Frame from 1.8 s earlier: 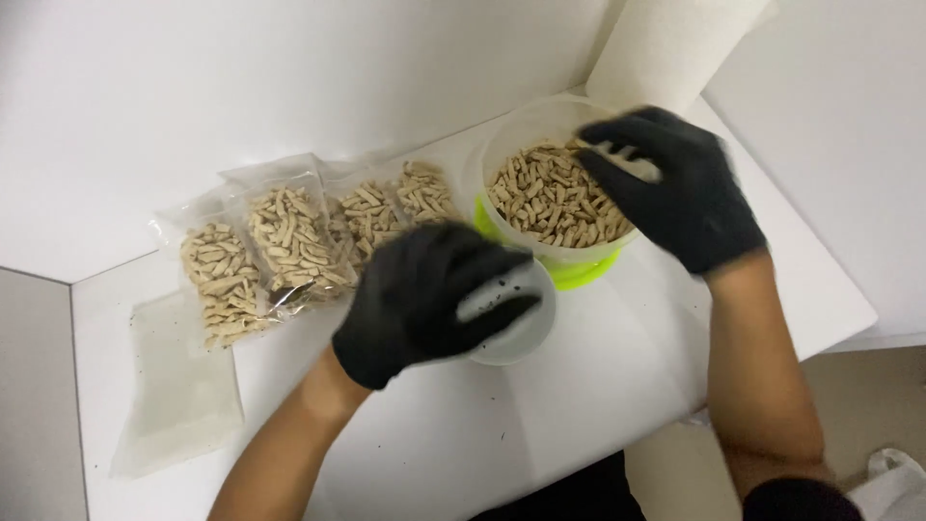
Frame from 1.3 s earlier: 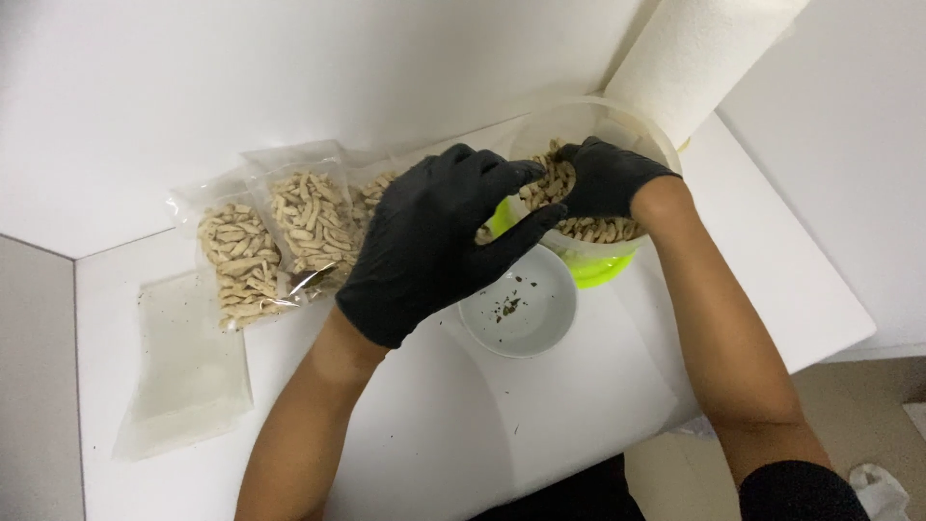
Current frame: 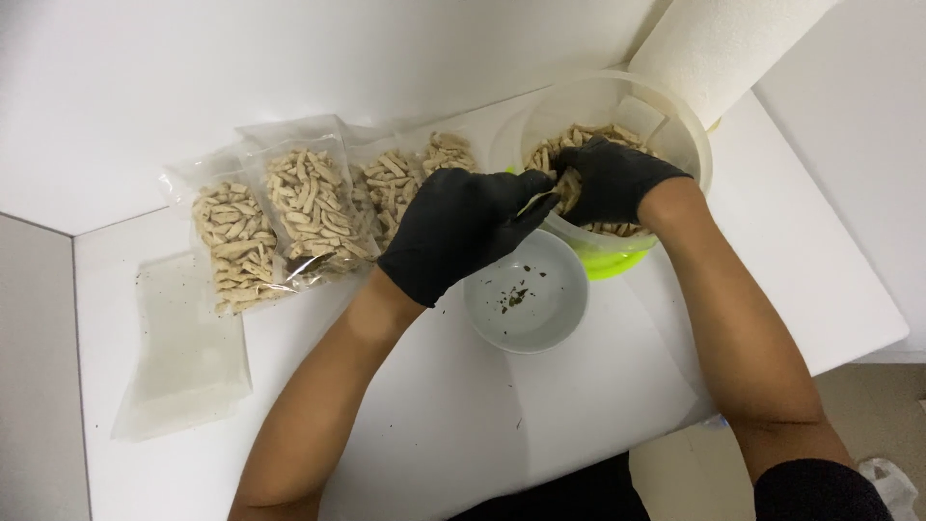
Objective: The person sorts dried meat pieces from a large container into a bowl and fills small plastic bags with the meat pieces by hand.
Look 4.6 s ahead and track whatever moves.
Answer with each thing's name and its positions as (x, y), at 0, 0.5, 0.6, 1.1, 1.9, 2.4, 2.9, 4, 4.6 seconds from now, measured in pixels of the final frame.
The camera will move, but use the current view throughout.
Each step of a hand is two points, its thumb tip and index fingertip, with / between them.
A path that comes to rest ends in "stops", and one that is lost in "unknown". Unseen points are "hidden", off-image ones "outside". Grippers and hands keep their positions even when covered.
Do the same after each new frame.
handful of dried meat pieces: hidden hidden hidden (570, 185) (616, 108) (513, 289) (507, 304) stops
left hand: (538, 202)/(542, 185) (535, 187)/(527, 162) (532, 186)/(526, 163) (528, 183)/(518, 158) (504, 154)/(482, 149) (469, 141)/(448, 108) (529, 190)/(501, 186) (506, 182)/(480, 181) (509, 184)/(482, 182)
right hand: (547, 224)/(551, 157) (555, 220)/(553, 163) (551, 217)/(555, 168) (557, 205)/(556, 157) (613, 138)/(595, 107) (527, 304)/(503, 276) (592, 260)/(568, 208) (573, 205)/(569, 151) (575, 201)/(574, 180)

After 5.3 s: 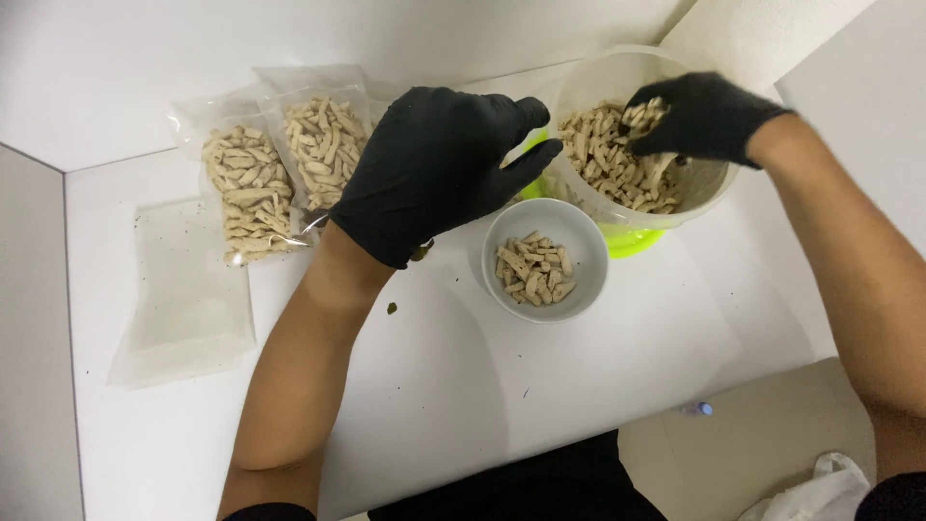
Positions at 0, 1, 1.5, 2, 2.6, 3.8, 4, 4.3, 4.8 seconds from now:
handful of dried meat pieces: (644, 116) (531, 257) hidden hidden hidden hidden hidden hidden hidden
handful of dried meat pieces: hidden hidden hidden hidden (593, 156) (652, 94) (586, 196) (533, 265) hidden
left hand: (546, 141)/(512, 140) (529, 123)/(513, 95) (529, 127)/(512, 95) (515, 125)/(499, 102) (516, 125)/(498, 100) (505, 120)/(482, 101) (500, 122)/(485, 99) (508, 126)/(494, 97) (538, 174)/(532, 140)
right hand: (631, 147)/(626, 109) (520, 280)/(511, 230) (595, 227)/(582, 195) (600, 186)/(570, 129) (586, 173)/(565, 125) (635, 132)/(623, 93) (576, 233)/(549, 185) (533, 282)/(513, 239) (535, 308)/(515, 290)

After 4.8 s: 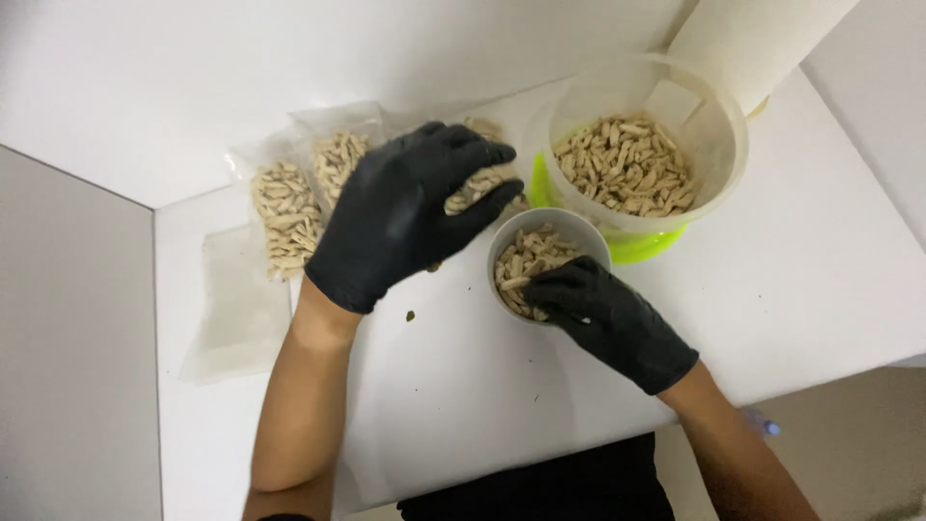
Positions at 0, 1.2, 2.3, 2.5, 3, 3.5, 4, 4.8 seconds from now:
small pale gray bowl: (548, 266) (413, 341) (420, 331) stops
left hand: (519, 186)/(511, 156) (362, 283)/(359, 272) (411, 314)/(396, 295) (439, 347)/(451, 330) (387, 337)/(394, 307) (378, 299)/(387, 274) (375, 360)/(387, 277) (317, 285)/(297, 267)
right hand: (547, 313)/(527, 295) (407, 298)/(392, 286) (427, 305)/(425, 290) (454, 268)/(442, 286) (436, 333)/(423, 309) (425, 314)/(403, 290) (526, 287)/(493, 282) (431, 299)/(413, 282)

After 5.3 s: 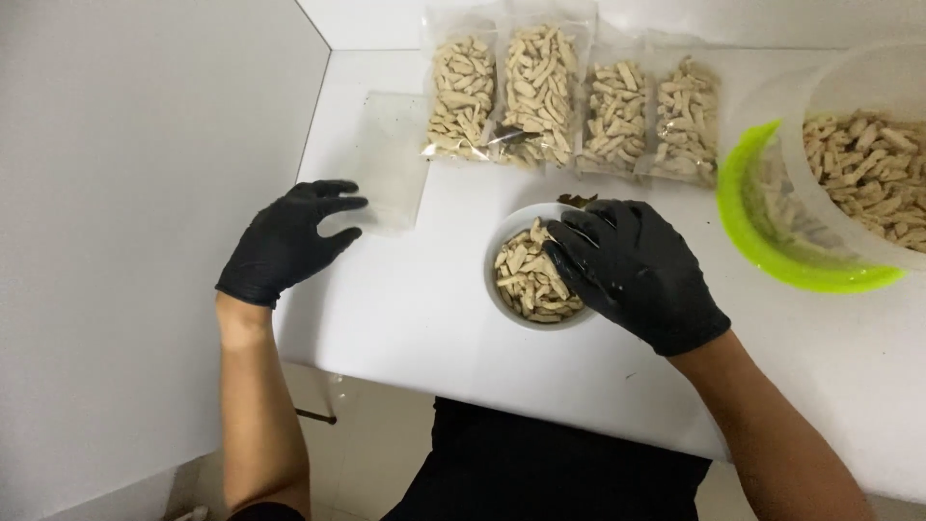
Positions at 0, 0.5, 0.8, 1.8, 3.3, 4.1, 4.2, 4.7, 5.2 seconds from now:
clear plastic zip bag: (383, 162) (382, 167) (380, 166) (379, 167) (583, 121) (561, 141) (560, 145) (522, 137) (507, 179)
left hand: (351, 232)/(365, 210) (355, 231)/(373, 198) (355, 219)/(369, 194) (350, 203)/(354, 195) (563, 208)/(549, 166) (550, 209)/(537, 196) (546, 194)/(537, 195) (541, 226)/(524, 207) (547, 238)/(536, 215)
right hand: (561, 263)/(551, 230) (555, 253)/(555, 229) (556, 249)/(552, 228) (557, 247)/(553, 230) (554, 216)/(570, 188) (555, 227)/(557, 219) (548, 233)/(555, 224) (528, 286)/(521, 263) (530, 293)/(549, 225)

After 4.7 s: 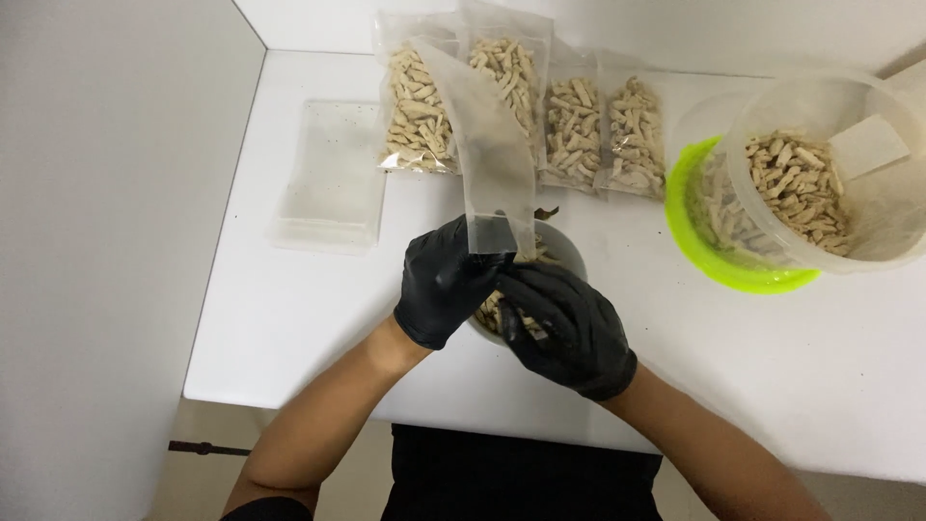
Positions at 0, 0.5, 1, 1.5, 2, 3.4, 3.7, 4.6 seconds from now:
clear plastic zip bag: (489, 152) (473, 194) (514, 202) (479, 248) (517, 245) (486, 214) (489, 204) (478, 205)
left hand: (511, 241)/(494, 223) (516, 253)/(504, 230) (556, 320)/(544, 291) (394, 194)/(406, 183) (480, 330)/(466, 151) (503, 276)/(501, 152) (503, 266)/(485, 128) (501, 267)/(479, 134)
right hand: (502, 304)/(496, 281) (502, 310)/(520, 241) (526, 331)/(514, 242) (482, 334)/(472, 276) (535, 275)/(513, 223) (546, 259)/(550, 212) (525, 277)/(510, 257) (501, 280)/(508, 253)

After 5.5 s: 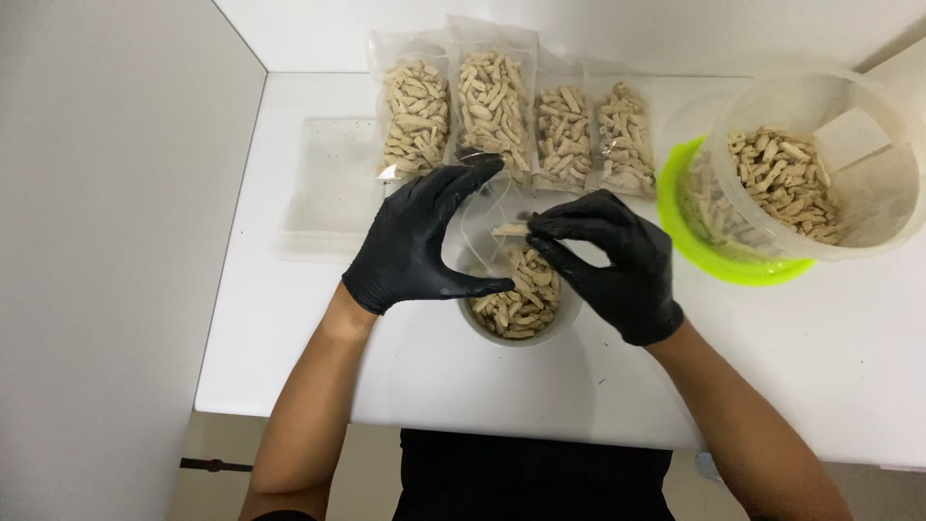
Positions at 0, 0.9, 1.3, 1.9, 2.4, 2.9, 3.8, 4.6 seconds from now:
dried meat piece: hidden hidden hidden hidden (523, 273) (550, 225) hidden hidden
right hand: (534, 238)/(540, 227) (519, 269)/(519, 253) (543, 218)/(557, 205) (516, 295)/(517, 272) (526, 293)/(530, 269) (545, 238)/(558, 212) (523, 291)/(521, 276) (492, 236)/(490, 222)

